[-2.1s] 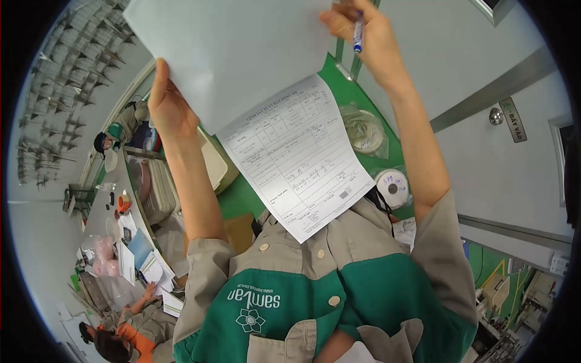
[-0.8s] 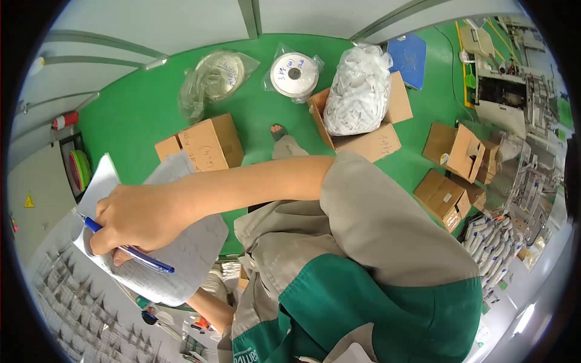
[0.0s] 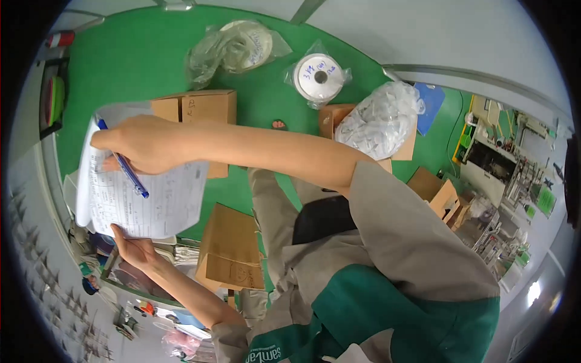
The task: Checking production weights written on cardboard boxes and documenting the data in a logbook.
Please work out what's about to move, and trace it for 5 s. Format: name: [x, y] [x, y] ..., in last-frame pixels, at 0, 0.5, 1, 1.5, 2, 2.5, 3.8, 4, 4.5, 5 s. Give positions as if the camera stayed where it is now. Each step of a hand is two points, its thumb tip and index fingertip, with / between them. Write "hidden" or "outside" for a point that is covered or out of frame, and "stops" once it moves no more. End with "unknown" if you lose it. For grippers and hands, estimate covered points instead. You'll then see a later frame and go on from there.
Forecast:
clipped stack of white paper forms: [145, 186] [194, 147] [200, 141] [207, 145] stops
blue ballpoint pen: [123, 162] [219, 123] [235, 124] [230, 117] stops
left hand: [113, 229]/[113, 212] [190, 165]/[185, 161] [218, 147]/[198, 145] [228, 130]/[202, 124] [216, 126]/[194, 132] unknown
right hand: [107, 175]/[119, 156] [211, 127]/[210, 112] [226, 127]/[223, 114] [220, 115]/[221, 117] [218, 127]/[218, 124] [216, 130]/[217, 127] [218, 125]/[219, 123] stops

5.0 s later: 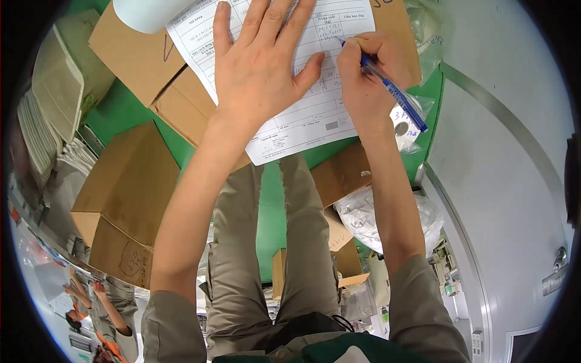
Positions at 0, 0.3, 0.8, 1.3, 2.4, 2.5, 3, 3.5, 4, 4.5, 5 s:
clipped stack of white paper forms: [300, 54] [300, 54] [300, 54] [300, 54] [300, 54] [300, 54] [300, 54] [297, 18] [256, 24] hidden outside
blue ballpoint pen: [385, 82] [386, 82] [390, 86] [391, 83] [391, 83] [391, 90] [384, 87] [360, 125] [358, 150] [438, 342] outside
right hand: [347, 43]/[355, 47] [344, 46]/[358, 50] [347, 46]/[360, 51] [348, 45]/[361, 51] [350, 43]/[362, 50] [345, 49]/[357, 54] [344, 48]/[354, 50] [356, 96]/[373, 98] [361, 122]/[364, 118] [427, 359]/[424, 335] outside

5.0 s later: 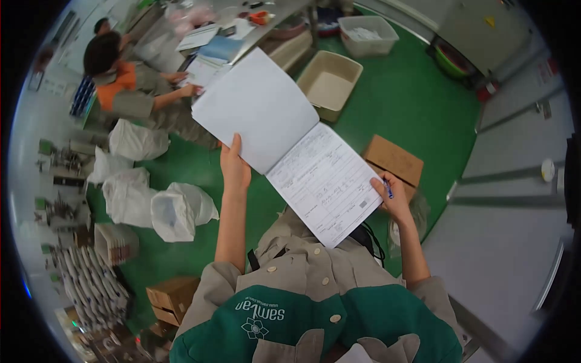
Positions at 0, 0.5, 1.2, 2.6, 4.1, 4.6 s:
clipped stack of white paper forms: [307, 168] [236, 169] [208, 116] [181, 89] [162, 78] [177, 87]
blue ballpoint pen: [389, 189] [300, 145] [263, 90] [239, 66] [171, 30] [179, 34]
left hand: [235, 135]/[234, 126] [185, 171]/[185, 165] [161, 133]/[162, 132] [135, 138]/[131, 143] [142, 118]/[142, 114] [133, 111]/[132, 110]
right hand: [372, 180]/[372, 185] [292, 143]/[299, 146] [253, 95]/[259, 99] [229, 68]/[234, 65] [160, 42]/[158, 53] [166, 39]/[168, 50]

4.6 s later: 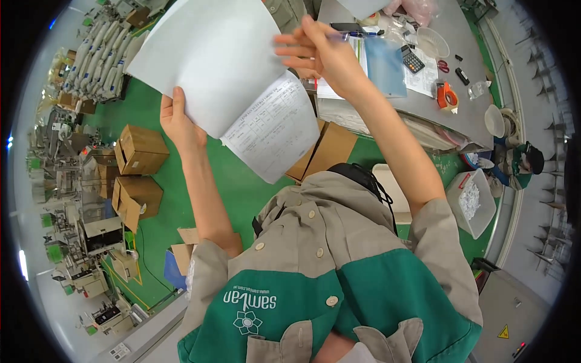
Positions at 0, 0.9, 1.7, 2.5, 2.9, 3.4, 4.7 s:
clipped stack of white paper forms: [250, 109] [277, 119] [295, 147] [303, 127] [291, 128] [332, 133] [383, 141]
blue ballpoint pen: [331, 37] [330, 111] [351, 111] [374, 116] [364, 122] [372, 123] [418, 145]
left hand: [176, 89]/[180, 80] [211, 114]/[203, 109] [247, 137]/[247, 138] [247, 135]/[255, 124] [240, 130]/[252, 116] [221, 89]/[208, 70] unknown
right hand: [306, 24]/[295, 39] [311, 114]/[307, 113] [330, 103]/[314, 115] [344, 109]/[335, 95] [336, 119]/[327, 103] [355, 118]/[354, 115] [405, 133]/[405, 130]

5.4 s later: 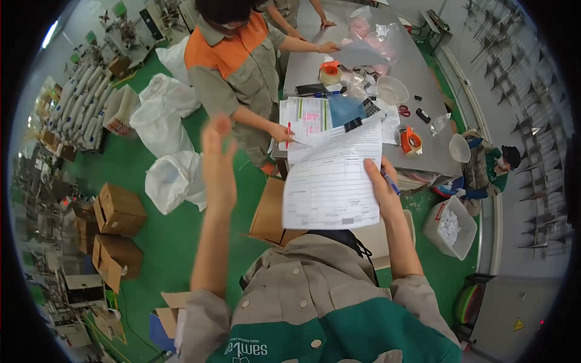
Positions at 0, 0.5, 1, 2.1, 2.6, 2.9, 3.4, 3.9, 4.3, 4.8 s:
clipped stack of white paper forms: [333, 177] [259, 206] [265, 204] [283, 227] [284, 227] [288, 230] [281, 232] [279, 225] [282, 234] [300, 232]
blue ballpoint pen: [389, 181] [326, 220] [334, 238] [353, 177] [353, 144] [353, 150] [331, 256] [336, 258] [347, 210] [355, 143]
right hand: [367, 162]/[361, 155] [307, 211]/[308, 202] [328, 239]/[314, 233] [333, 168]/[337, 172] [341, 135]/[342, 132] [344, 143]/[345, 139] [322, 276]/[306, 251] [332, 257]/[327, 255] [324, 215]/[327, 212] [339, 136]/[345, 139]

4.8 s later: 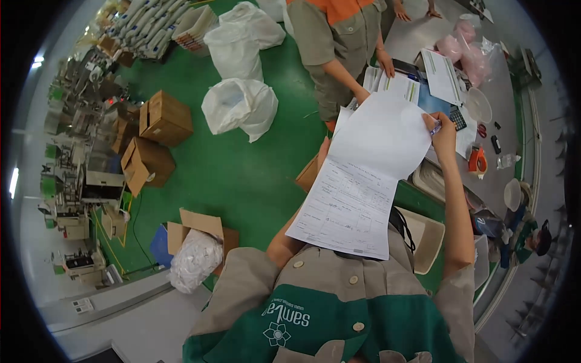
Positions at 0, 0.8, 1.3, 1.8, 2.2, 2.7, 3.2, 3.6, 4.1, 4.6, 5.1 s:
clipped stack of white paper forms: [352, 191] [350, 183] [349, 176] [344, 176] [344, 176] [344, 175] [387, 157] [431, 155] [426, 154] [416, 152] [410, 135]
blue ballpoint pen: [436, 129] [414, 198] [389, 216] [390, 217] [408, 192] [390, 189] [421, 189] [447, 191] [442, 191] [438, 191] [434, 185]
right hand: [425, 115]/[428, 121] [396, 204]/[392, 179] [383, 216]/[375, 209] [386, 217]/[373, 209] [397, 177]/[394, 171] [377, 189]/[370, 185] [412, 178]/[409, 173] [441, 180]/[440, 175] [438, 180]/[436, 174] [434, 176]/[431, 171] [430, 170]/[428, 163]

